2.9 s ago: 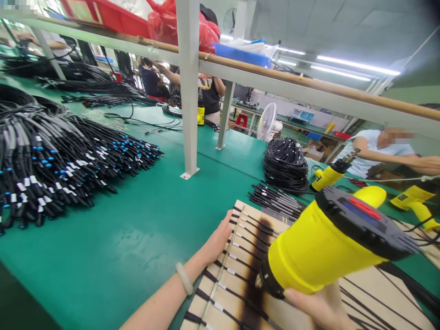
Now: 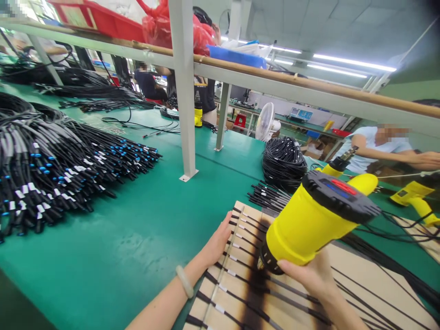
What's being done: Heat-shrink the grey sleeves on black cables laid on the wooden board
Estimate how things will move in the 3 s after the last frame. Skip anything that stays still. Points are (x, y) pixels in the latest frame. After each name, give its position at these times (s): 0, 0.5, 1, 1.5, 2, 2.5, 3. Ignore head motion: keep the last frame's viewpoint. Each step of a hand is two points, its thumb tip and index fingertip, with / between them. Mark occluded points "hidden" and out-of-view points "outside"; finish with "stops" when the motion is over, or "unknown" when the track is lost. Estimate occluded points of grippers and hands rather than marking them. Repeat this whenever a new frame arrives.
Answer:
yellow and black heat gun: (309, 221) (337, 250) (327, 245) (318, 220) (319, 213) (320, 211) (348, 249)
right hand: (278, 266)/(278, 245) (294, 288)/(296, 265) (291, 287)/(292, 253) (287, 263)/(290, 236) (289, 251)/(292, 225) (288, 244)/(293, 221) (306, 289)/(309, 258)

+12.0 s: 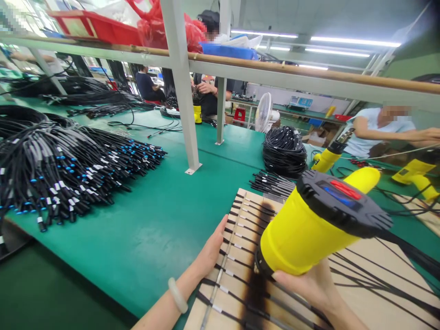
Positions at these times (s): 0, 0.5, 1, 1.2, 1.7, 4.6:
yellow and black heat gun: (309, 227) (318, 246) (330, 255) (337, 246) (341, 268) (328, 264)
left hand: (224, 233)/(228, 216) (224, 232)/(229, 215) (224, 232)/(228, 216) (220, 233)/(225, 216) (206, 254)/(221, 233) unknown
right hand: (274, 282)/(273, 257) (277, 297)/(276, 264) (289, 298)/(284, 270) (297, 293)/(293, 263) outside/(290, 289) (276, 329)/(277, 290)

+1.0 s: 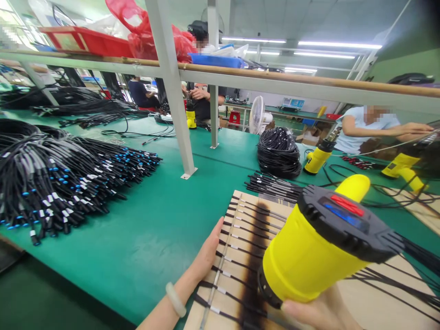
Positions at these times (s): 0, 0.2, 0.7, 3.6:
yellow and black heat gun: (316, 248) (321, 239) (325, 260) (313, 257)
left hand: (219, 234)/(224, 219) (215, 236)/(220, 219) (202, 257)/(217, 236) unknown
right hand: (280, 293)/(275, 267) (287, 287)/(283, 259) (286, 326)/(279, 284) (268, 323)/(268, 286)

